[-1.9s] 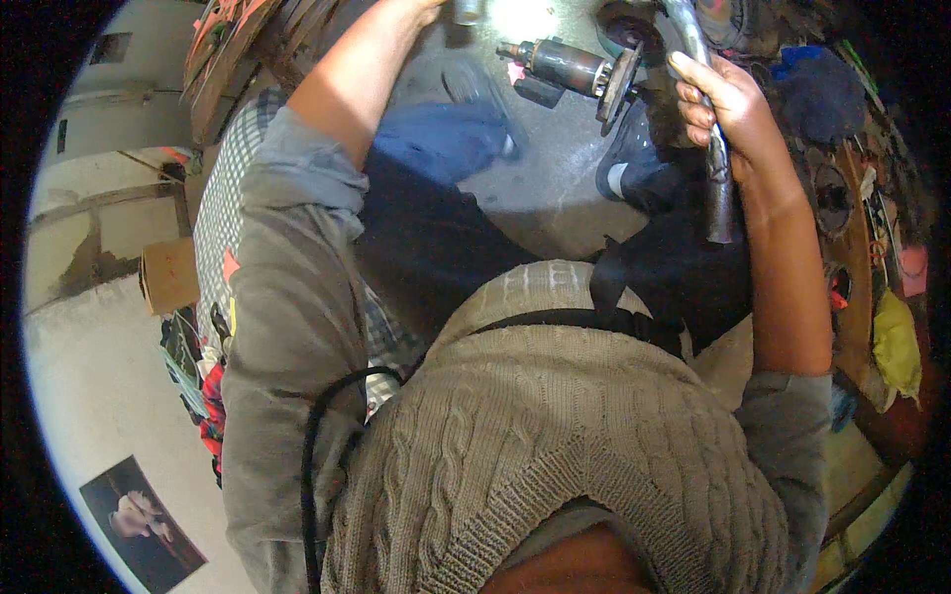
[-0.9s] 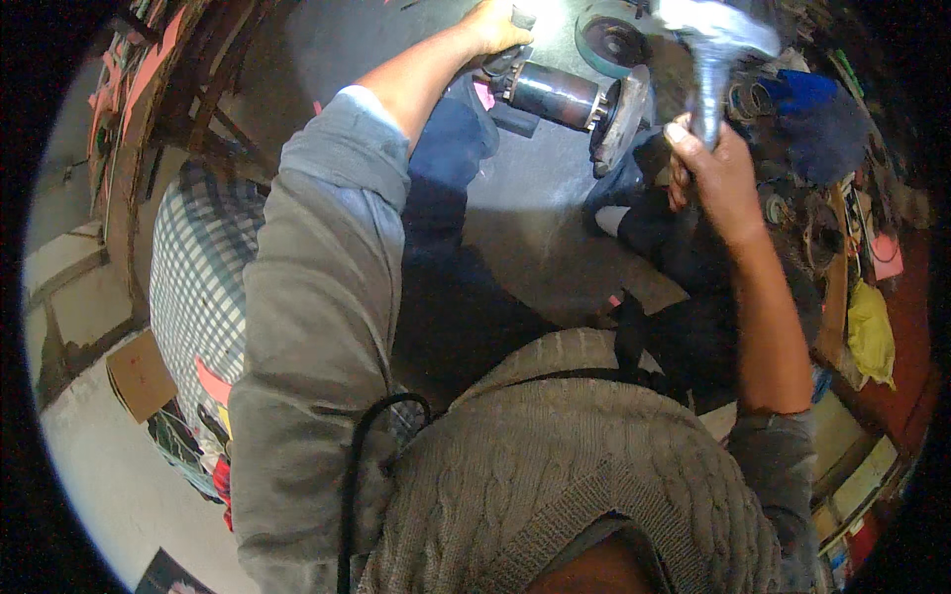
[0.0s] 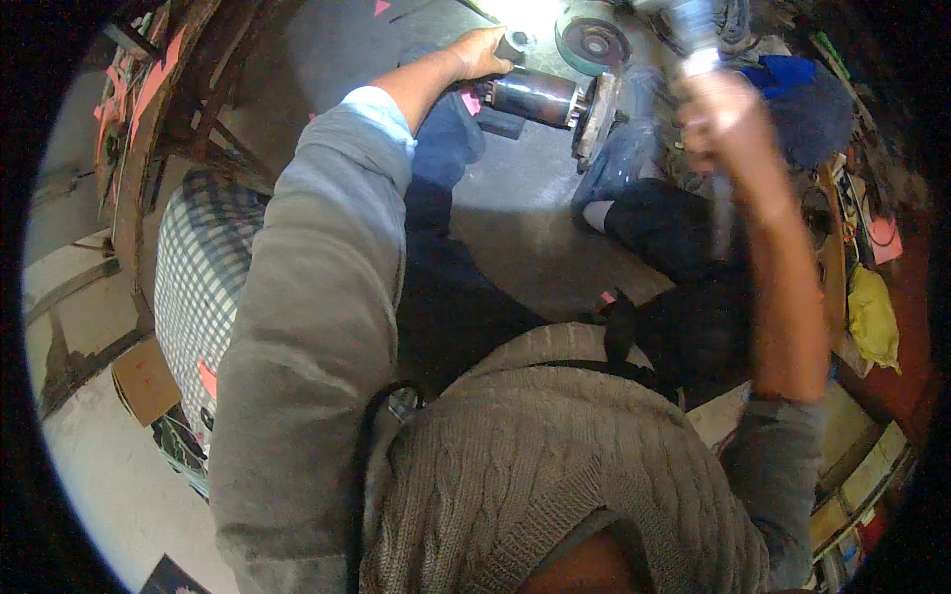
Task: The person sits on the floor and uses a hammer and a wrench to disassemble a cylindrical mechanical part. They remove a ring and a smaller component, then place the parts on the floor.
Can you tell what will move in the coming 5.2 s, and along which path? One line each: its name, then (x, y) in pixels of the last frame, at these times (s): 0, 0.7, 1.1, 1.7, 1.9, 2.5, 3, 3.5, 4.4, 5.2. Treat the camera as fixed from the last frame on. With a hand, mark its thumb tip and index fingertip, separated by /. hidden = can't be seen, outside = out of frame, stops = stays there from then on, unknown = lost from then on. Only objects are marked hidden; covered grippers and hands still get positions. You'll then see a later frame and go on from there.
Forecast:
metal-handled hammer: (704, 82) (570, 121) (589, 81) (576, 100) (573, 105) (603, 87) (575, 118) (554, 142) (693, 47) (579, 96)
steel punch with flared head: (513, 46) hidden hidden (507, 42) (503, 40) (492, 33) (482, 28) (485, 29) (491, 31) hidden
left hand: (513, 68)/(516, 41) (516, 43)/(534, 34) (526, 54)/(533, 34) (506, 62)/(511, 36) (504, 71)/(516, 44) (525, 45)/(530, 35) (491, 49)/(499, 22) (492, 16)/outside (494, 52)/(506, 34) (506, 36)/(524, 10)
right hand: (692, 80)/(695, 100) (559, 130)/(570, 151) (570, 70)/(575, 98) (820, 22)/(796, 36) (554, 103)/(566, 123) (586, 79)/(592, 110) (823, 50)/(802, 60) (548, 156)/(569, 168) (669, 45)/(669, 70) (568, 110)/(585, 112)

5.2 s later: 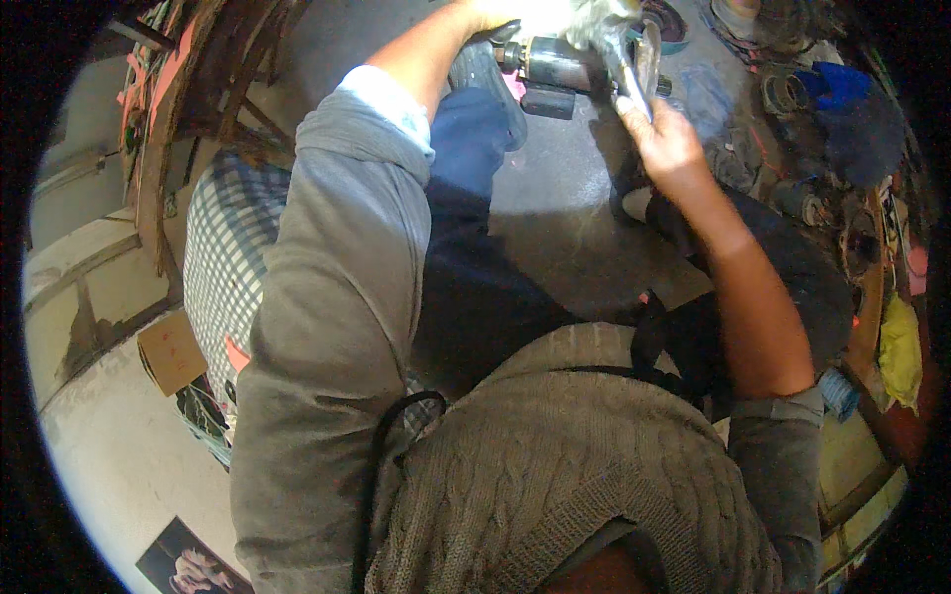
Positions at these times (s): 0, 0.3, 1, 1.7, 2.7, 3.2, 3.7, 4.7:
metal-handled hammer: (630, 89) (619, 48) (617, 76) (671, 106) (746, 16) (633, 81) (811, 201) (749, 163)
steel punch with flared head: hidden hidden (551, 18) hidden (538, 8) (537, 20) (502, 65) (452, 140)
left hand: (552, 20)/outside (546, 34)/(565, 11) (542, 43)/(556, 19) (547, 7)/(553, 0) (544, 28)/(556, 12) (537, 37)/(550, 6) outside (459, 156)/(453, 137)
right hand: (618, 104)/(635, 106) (590, 57)/(612, 62) (588, 75)/(607, 95) (664, 118)/(668, 144) (732, 18)/(716, 32) (610, 60)/(618, 95) (772, 124)/(768, 141) (745, 190)/(750, 174)

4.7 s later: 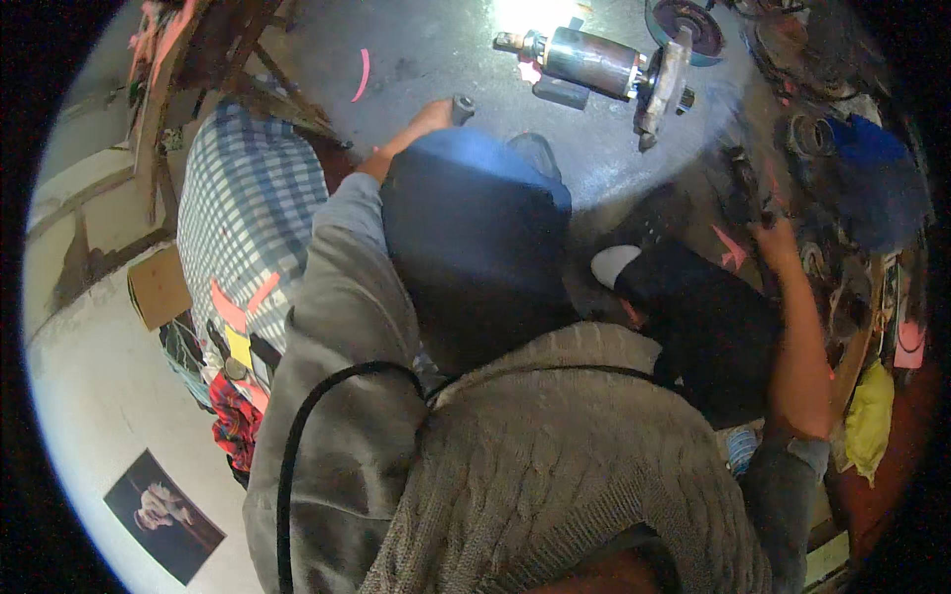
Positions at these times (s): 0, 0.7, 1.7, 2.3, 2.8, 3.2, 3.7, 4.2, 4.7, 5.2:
metal-handled hammer: (758, 193) (748, 202) (724, 225) stops
motor rotor with shaft and round flange: (597, 64) (597, 64) (598, 66) (595, 62) (597, 64) (596, 64) (596, 63) (596, 63) (597, 66) (643, 80)
left hand: (463, 128)/(461, 108) (462, 132)/(454, 111) (535, 56)/(548, 48) (539, 55)/(563, 38) (541, 43)/(551, 44) (534, 39)/(540, 43) (535, 31)/(541, 38) (536, 26)/(542, 36) (530, 34)/(525, 53) (566, 33)/(555, 47)
right hand: (749, 218)/(758, 204) (753, 239)/(759, 215) (674, 42)/(694, 32) (673, 41)/(684, 33) (671, 45)/(682, 35) (673, 46)/(681, 37) (674, 45)/(682, 34) (673, 44)/(683, 34) (676, 46)/(684, 33) (732, 92)/(747, 89)

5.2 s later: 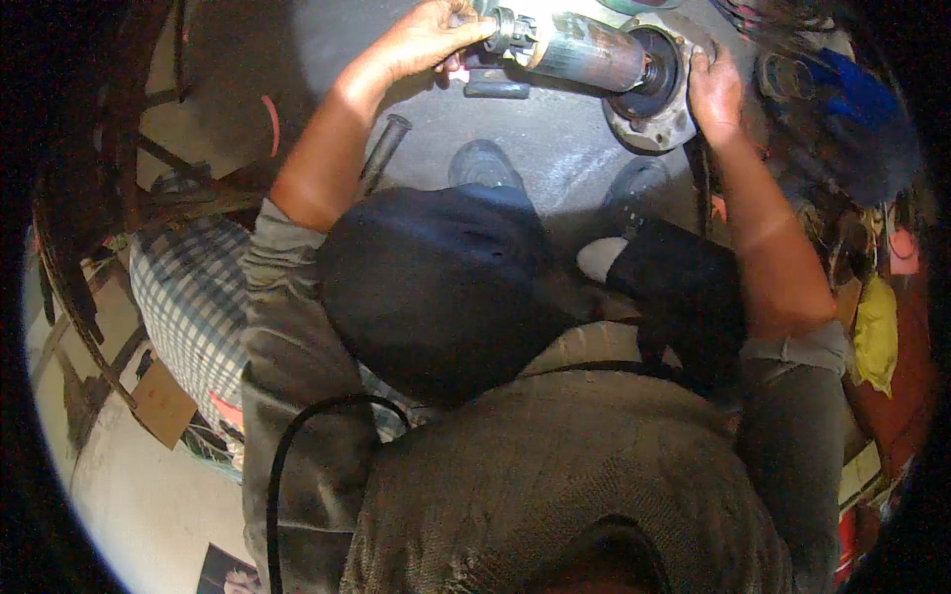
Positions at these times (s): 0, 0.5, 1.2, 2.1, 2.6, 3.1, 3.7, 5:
motor rotor with shaft and round flange: (594, 56) (636, 69) (675, 92) (663, 86) (660, 79) (655, 90) stops
left hand: (492, 22)/(481, 41) (595, 30)/(603, 5) (637, 44)/(640, 23) (637, 46)/(637, 50) (646, 54)/(638, 47) (642, 61)/(650, 36) (647, 87)/(678, 44) (637, 32)/(630, 46)
right hand: (697, 48)/(711, 40) (712, 76)/(725, 79) (738, 104)/(739, 82) (693, 81)/(692, 61) (685, 69)/(687, 55) (673, 58)/(683, 57) stops

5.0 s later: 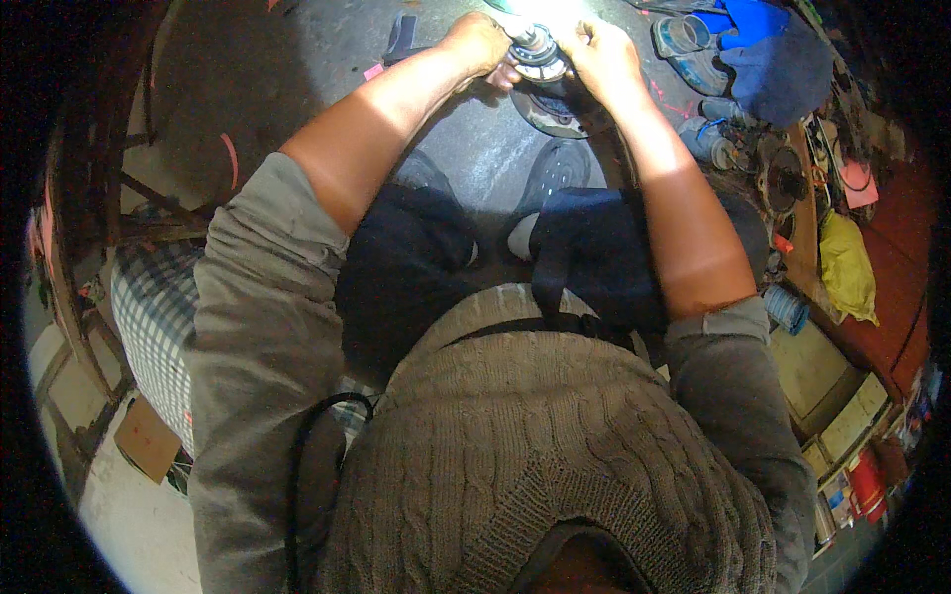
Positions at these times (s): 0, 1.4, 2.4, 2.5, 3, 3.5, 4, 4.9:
motor rotor with shaft and round flange: (545, 68) (544, 66) (543, 64) (544, 64) (544, 65) (546, 64) (549, 65) (567, 65)
left hand: (516, 24)/(516, 39) (509, 36)/(517, 38) (514, 35)/(524, 34) (513, 34)/(525, 33) (515, 34)/(526, 35) (514, 33)/(524, 37) outside/(526, 29) (536, 56)/(536, 1)
right hand: (555, 35)/(569, 31) (555, 41)/(561, 52) (552, 38)/(558, 59) (551, 37)/(556, 58) (555, 38)/(558, 53) (564, 29)/(564, 27) (571, 20)/(572, 3) (601, 42)/(600, 45)

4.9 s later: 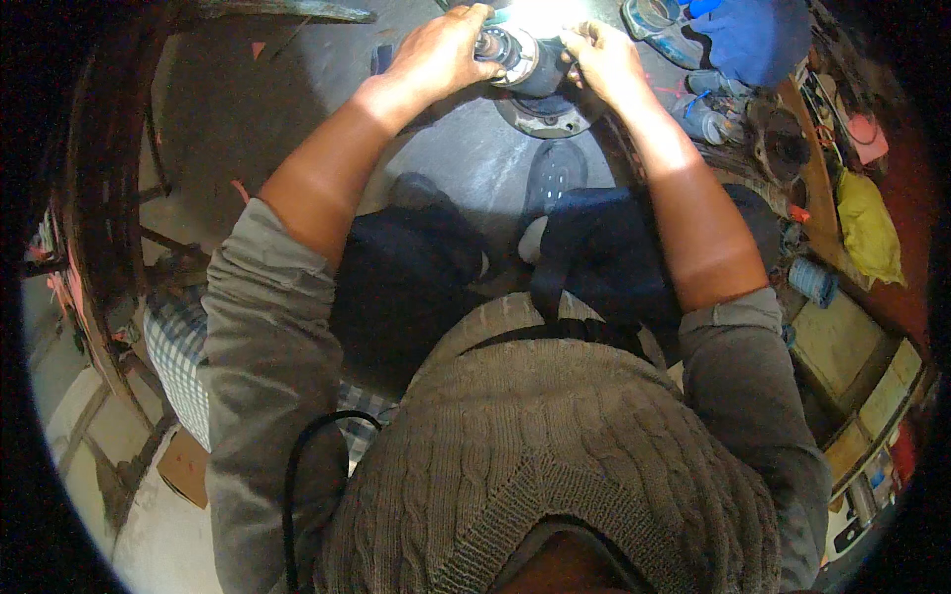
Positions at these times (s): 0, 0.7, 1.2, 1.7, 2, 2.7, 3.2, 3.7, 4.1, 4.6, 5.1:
metal-handled hammer: (616, 148) (616, 148) (605, 134) (663, 151) (650, 220) (506, 208) (594, 234) (580, 264) (625, 196) (653, 140) (659, 154)
motor rotor with shaft and round flange: (535, 67) (536, 69) (524, 67) (528, 73) (527, 74) (515, 76) (522, 72) (522, 76) (523, 75) (528, 72) (531, 70)
left hand: (498, 65)/(487, 12) (500, 57)/(479, 20) (496, 54)/(488, 25) (489, 40)/(470, 24) (474, 44)/(460, 36) (481, 43)/(464, 39) (479, 41)/(464, 22) (495, 56)/(497, 29) (497, 48)/(492, 24) (487, 12)/(444, 56) (480, 59)/(468, 29)
right hand: (566, 36)/(567, 39) (630, 147)/(640, 148) (617, 151)/(627, 142) (679, 152)/(681, 147) (678, 155)/(687, 136) (551, 103)/(578, 115) (606, 85)/(619, 111) (606, 152)/(597, 173) (631, 150)/(630, 156) (646, 164)/(659, 156) (590, 146)/(602, 138)

